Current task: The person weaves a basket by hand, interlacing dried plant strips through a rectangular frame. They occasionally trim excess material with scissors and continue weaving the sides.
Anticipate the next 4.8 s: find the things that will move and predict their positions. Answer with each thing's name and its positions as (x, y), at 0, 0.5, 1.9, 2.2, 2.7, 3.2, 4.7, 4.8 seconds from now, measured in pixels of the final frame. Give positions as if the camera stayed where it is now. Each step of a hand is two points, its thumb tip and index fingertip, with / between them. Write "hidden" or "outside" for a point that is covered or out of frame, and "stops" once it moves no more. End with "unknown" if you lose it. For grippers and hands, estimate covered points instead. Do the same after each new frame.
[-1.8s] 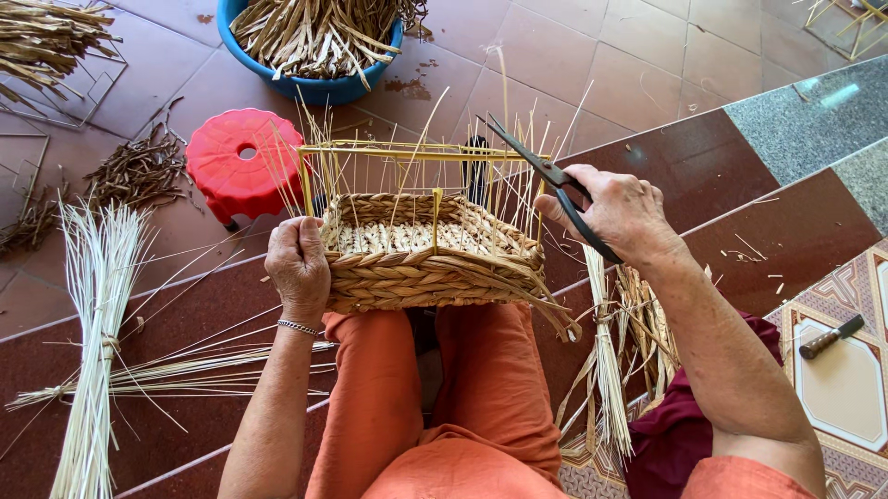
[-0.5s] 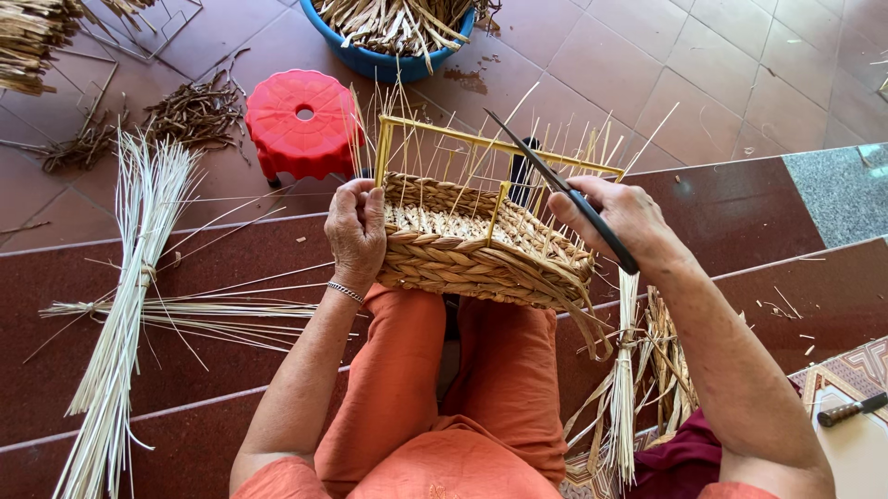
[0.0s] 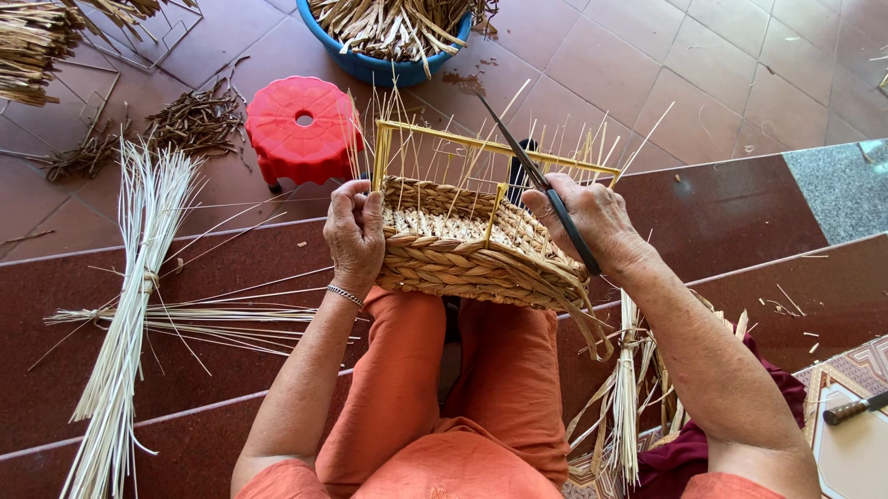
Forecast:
black scissors: (545, 187) (555, 189) (589, 242) (581, 243) (579, 229) (576, 221) (593, 363) (599, 363)
left hand: (378, 186)/(369, 180) (467, 227)/(460, 217) (479, 212)/(491, 180) (478, 216)/(493, 185) (479, 214)/(485, 180) (402, 192)/(390, 170) (456, 237)/(459, 226) (466, 240)/(467, 232)
right hand: (530, 194)/(546, 188) (548, 213)/(552, 196) (587, 259)/(579, 226) (577, 262)/(572, 226) (566, 246)/(572, 220) (572, 246)/(576, 201) (585, 367)/(600, 357) (587, 368)/(600, 360)

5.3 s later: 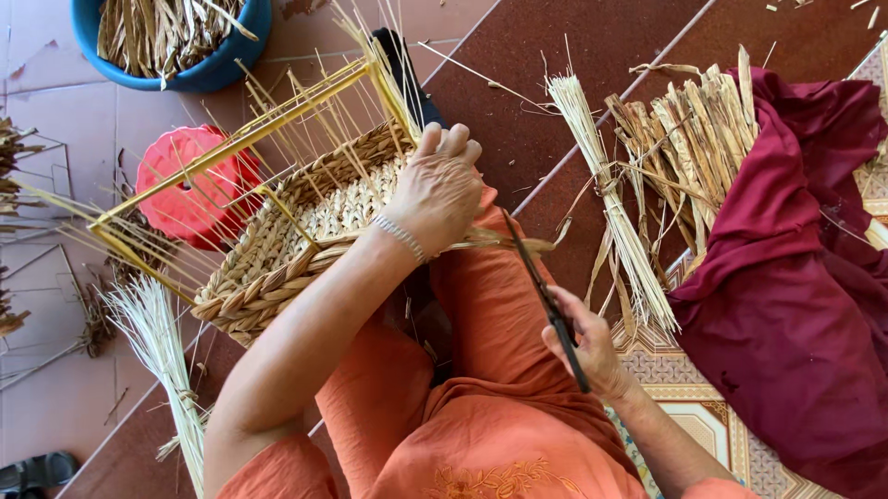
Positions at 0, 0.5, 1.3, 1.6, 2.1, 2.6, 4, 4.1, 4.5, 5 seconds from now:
woven basket with yellow frame: (312, 222) (320, 212) (312, 215) (307, 218) (325, 224) (341, 221) (334, 229) stops
black scissors: (549, 305) (521, 297) (522, 297) (548, 278) (578, 286) (587, 331) (594, 337) stops
left hand: (464, 209)/(456, 199) (474, 176)/(474, 177) (486, 188)/(481, 184) (500, 138)/(500, 125) (293, 232)/(293, 229) (326, 244)/(333, 232) (386, 240)/(363, 235) (368, 224)/(359, 216) (348, 254)/(337, 252) (360, 204)/(347, 182)
right hand: (540, 330)/(548, 287) (513, 322)/(517, 277) (512, 316)/(518, 272) (545, 300)/(548, 265) (581, 310)/(593, 269) (594, 352)/(603, 313) (390, 194)/(405, 188) (394, 195)/(404, 191) (368, 218)/(396, 201) (389, 256)/(400, 226)

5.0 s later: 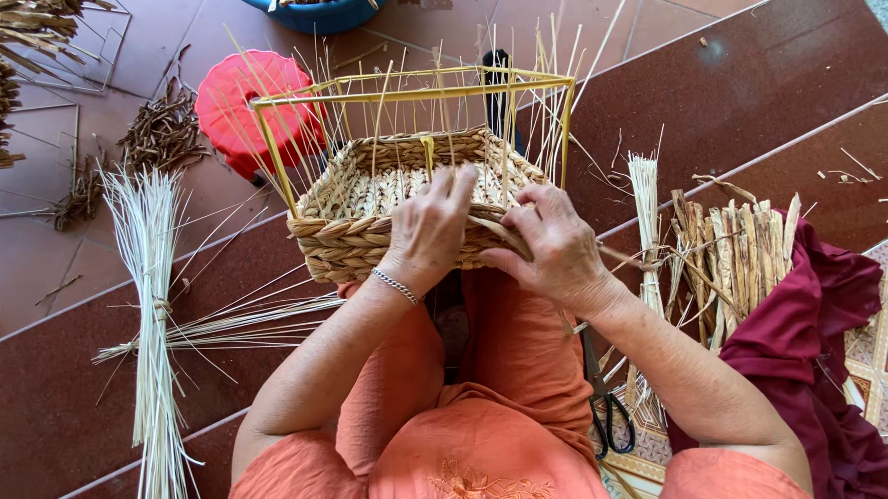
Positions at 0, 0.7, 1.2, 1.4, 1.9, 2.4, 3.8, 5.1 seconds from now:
dried plant strip: hidden hidden hidden hidden (793, 249) (782, 225) (611, 215) (544, 189)
left hand: (460, 188)/(462, 164) (495, 215)/(476, 210) (477, 209)/(470, 202) (468, 198)/(461, 190) (440, 203)/(436, 196) (469, 197)/(465, 188) (475, 201)/(474, 188) (499, 200)/(497, 194)
right hand: (490, 242)/(512, 220) (546, 192)/(554, 191) (503, 196)/(532, 186) (542, 213)/(560, 212) (739, 245)/(744, 251) (777, 224)/(780, 220) (502, 210)/(539, 208) (531, 197)/(546, 191)

